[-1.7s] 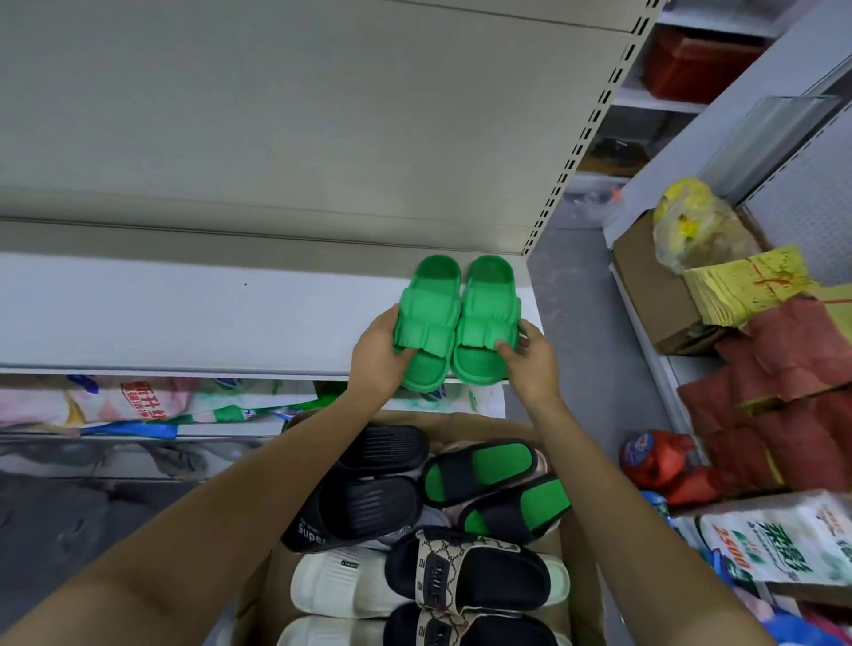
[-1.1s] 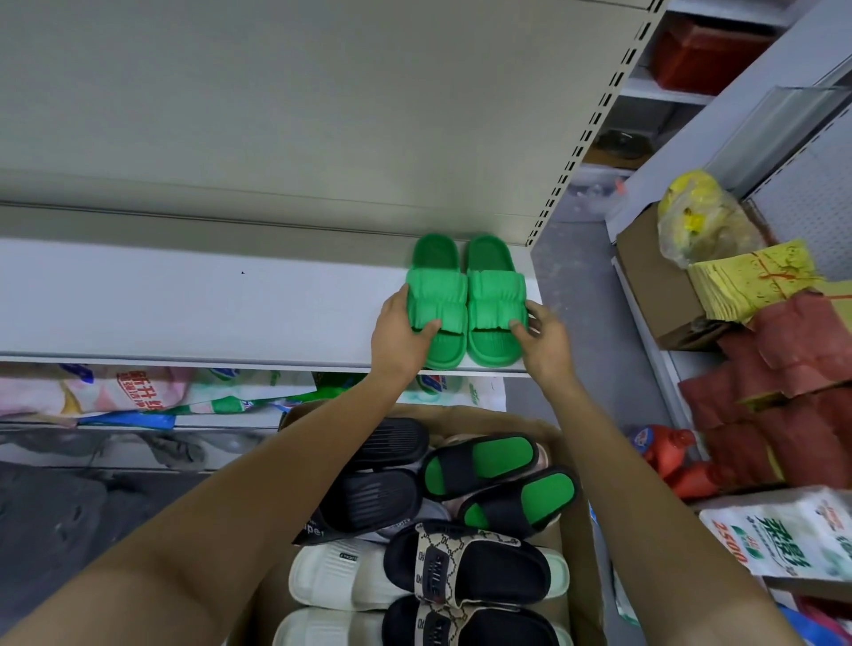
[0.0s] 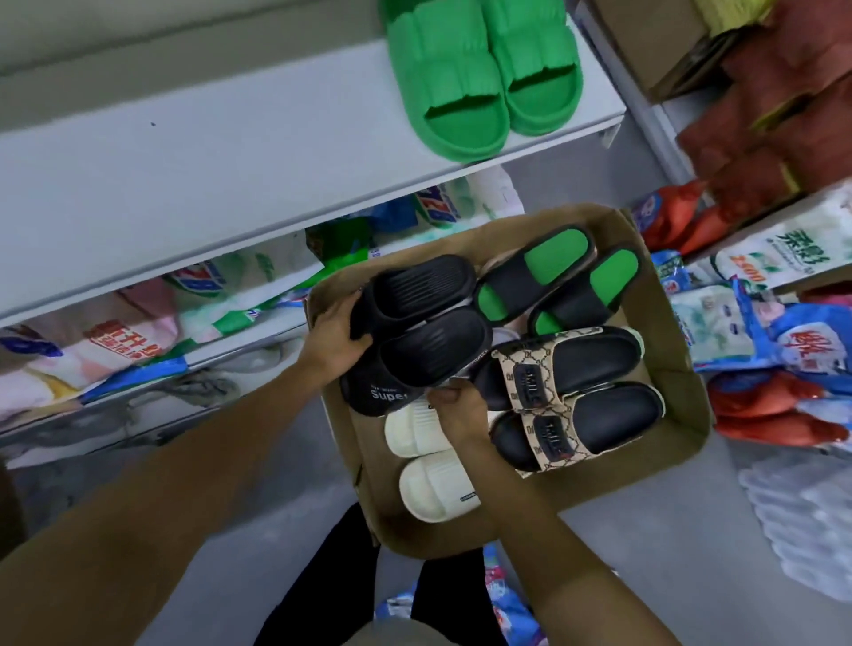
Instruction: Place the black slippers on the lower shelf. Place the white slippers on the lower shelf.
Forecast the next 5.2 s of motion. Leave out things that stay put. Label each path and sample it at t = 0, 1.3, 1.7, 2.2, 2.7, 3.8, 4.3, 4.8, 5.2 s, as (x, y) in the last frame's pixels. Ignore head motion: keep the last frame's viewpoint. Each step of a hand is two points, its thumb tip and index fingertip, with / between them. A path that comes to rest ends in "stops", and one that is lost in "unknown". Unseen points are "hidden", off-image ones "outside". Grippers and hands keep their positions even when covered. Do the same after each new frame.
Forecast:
pair of black Super slippers: (413, 333) (442, 366) (521, 373) (500, 264) (302, 190) (286, 115) (293, 113) stops
left hand: (369, 339)/(359, 298) (398, 343)/(388, 318) (452, 353)/(431, 325) (372, 280)/(350, 232) (157, 184)/(142, 176) (207, 141)/(154, 95) (394, 243)/(383, 177) (484, 421)/(491, 386) (431, 451)/(439, 423)
right hand: (429, 388)/(437, 397) (486, 387)/(504, 366) (609, 397)/(605, 357) (682, 275)/(640, 218) (367, 107)/(398, 127) (337, 82)/(356, 47) (457, 238)/(455, 176) (518, 443)/(528, 408) (467, 509)/(488, 494)

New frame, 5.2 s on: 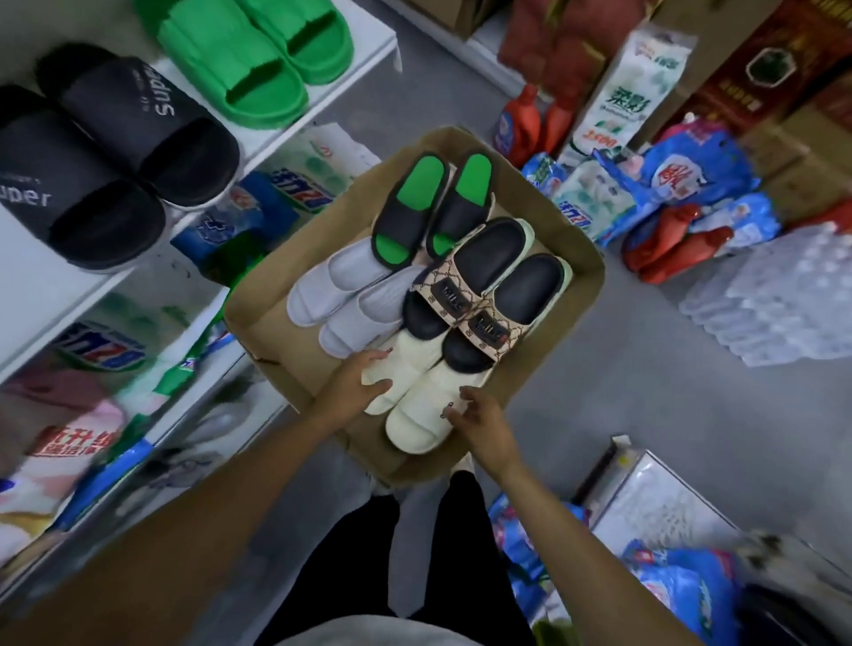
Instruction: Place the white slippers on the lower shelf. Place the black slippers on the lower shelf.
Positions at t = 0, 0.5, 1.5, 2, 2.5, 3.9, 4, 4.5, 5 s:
pair of cream white slippers: (417, 390) (418, 390) (412, 404) (363, 335) (59, 350) outside outside outside outside
left hand: (390, 385)/(387, 360) (396, 372)/(374, 352) (379, 367)/(368, 371) (280, 353)/(263, 333) outside outside outside outside (344, 210)/(344, 154)
right hand: (439, 412)/(455, 396) (441, 401)/(457, 395) (452, 404)/(459, 399) (428, 345)/(456, 286) (98, 351)/(110, 246) outside outside outside (410, 215)/(428, 176)

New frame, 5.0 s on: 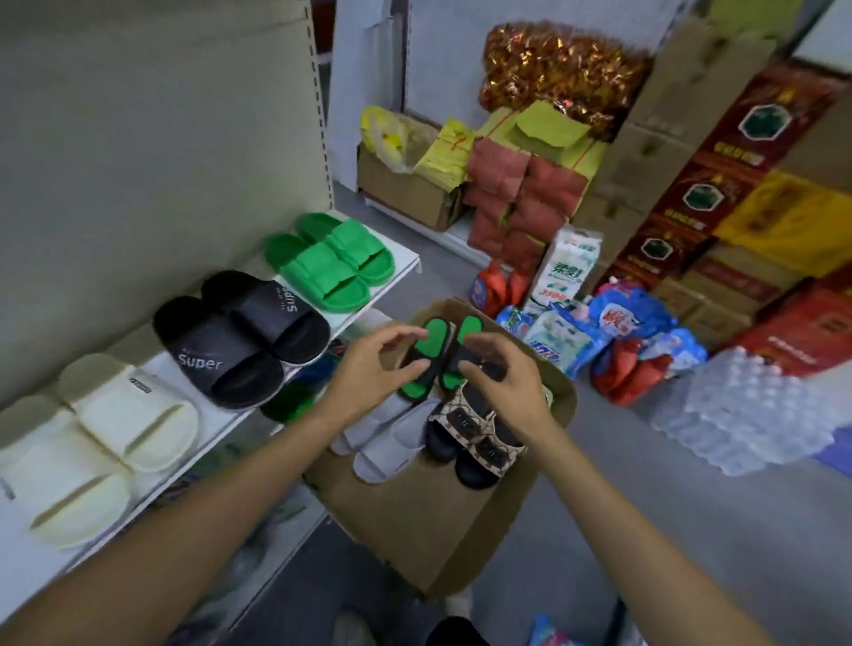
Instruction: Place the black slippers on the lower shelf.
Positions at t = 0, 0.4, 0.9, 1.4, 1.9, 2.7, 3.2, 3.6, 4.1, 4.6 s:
pair of black slippers with beige patterned straps: (475, 433) (475, 433) (492, 414) (505, 410) (508, 367) (251, 395) outside outside outside outside
left hand: (426, 363)/(426, 336) (474, 409)/(474, 387) (474, 409)/(456, 395) (485, 391)/(468, 389) (487, 355)/(468, 345) (163, 435)/(125, 410) outside outside outside outside
right hand: (459, 364)/(465, 343) (523, 434)/(537, 426) (495, 446)/(518, 440) (534, 414)/(544, 407) (545, 363)/(551, 353) (317, 364)/(325, 332) outside outside outside outside

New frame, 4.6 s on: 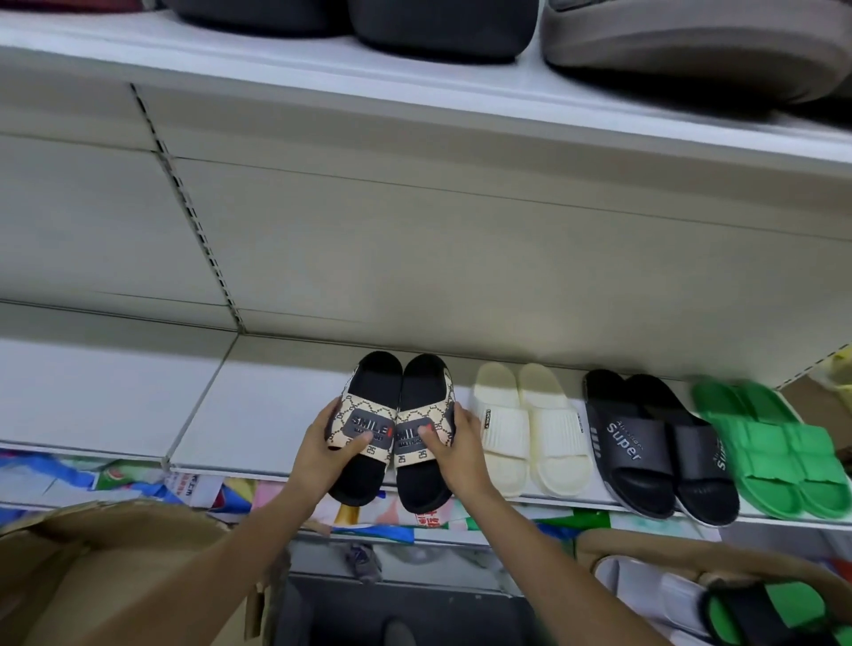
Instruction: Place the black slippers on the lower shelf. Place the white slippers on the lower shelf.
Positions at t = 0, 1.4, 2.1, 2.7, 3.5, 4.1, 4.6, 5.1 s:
pair of grayish white slippers: (652, 597) (652, 597) (652, 597) (679, 631) outside outside outside (549, 551)
left hand: (370, 438)/(353, 407) (487, 423)/(494, 396) outside (671, 614)/(664, 588) (664, 631)/(644, 598) outside outside/(765, 621) (488, 534)/(463, 486)
right hand: (421, 426)/(441, 405) (523, 444)/(535, 410) outside outside outside outside outside (605, 569)/(624, 516)

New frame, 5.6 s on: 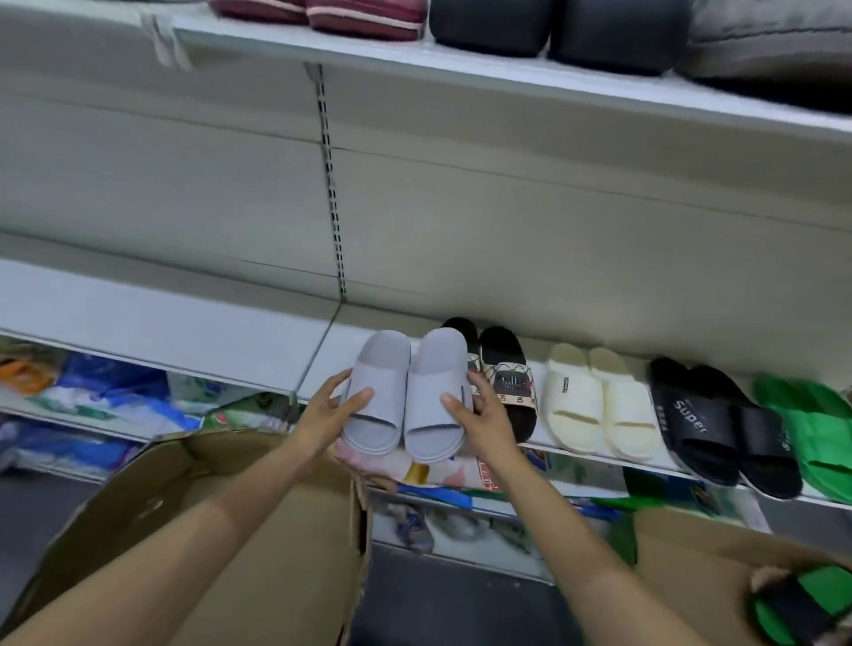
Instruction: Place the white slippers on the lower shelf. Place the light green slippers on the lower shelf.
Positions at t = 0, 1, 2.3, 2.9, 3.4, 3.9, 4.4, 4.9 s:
pair of grayish white slippers: (407, 394) (362, 358) stops
left hand: (375, 394)/(358, 375) (341, 362)/(328, 343) (794, 537)/(808, 509) outside outside outside outside outside
right hand: (440, 398)/(463, 374) (388, 372)/(405, 363) (845, 577)/(850, 543) outside outside outside outside outside

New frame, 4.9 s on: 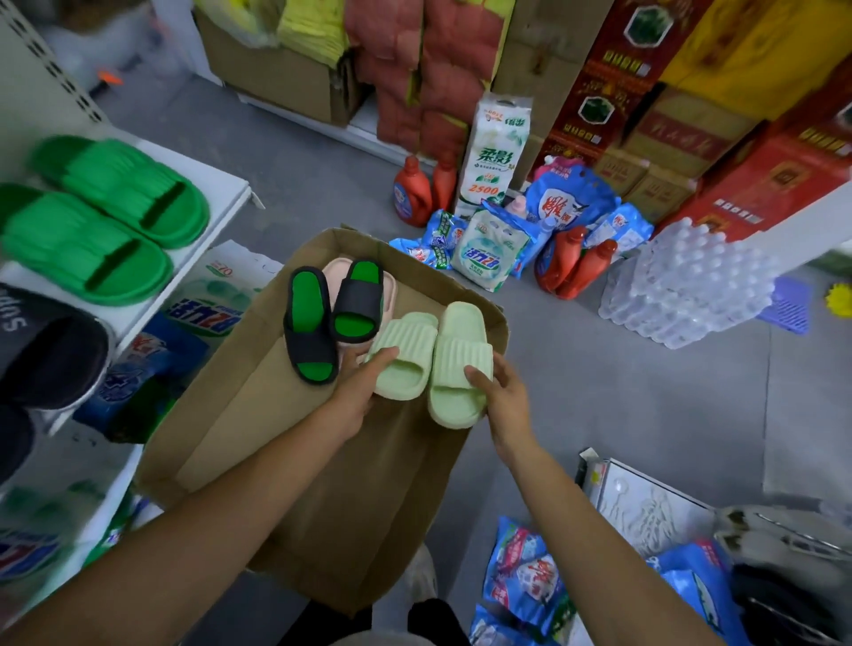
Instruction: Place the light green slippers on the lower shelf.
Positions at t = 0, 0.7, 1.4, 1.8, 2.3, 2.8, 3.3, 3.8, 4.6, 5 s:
pair of light green slippers: (434, 361) (232, 515) hidden hidden hidden hidden hidden hidden hidden hidden
left hand: (396, 352)/(378, 346) (109, 551)/(42, 519) unknown
right hand: (463, 370)/(480, 354) (350, 465)/(358, 388) unknown

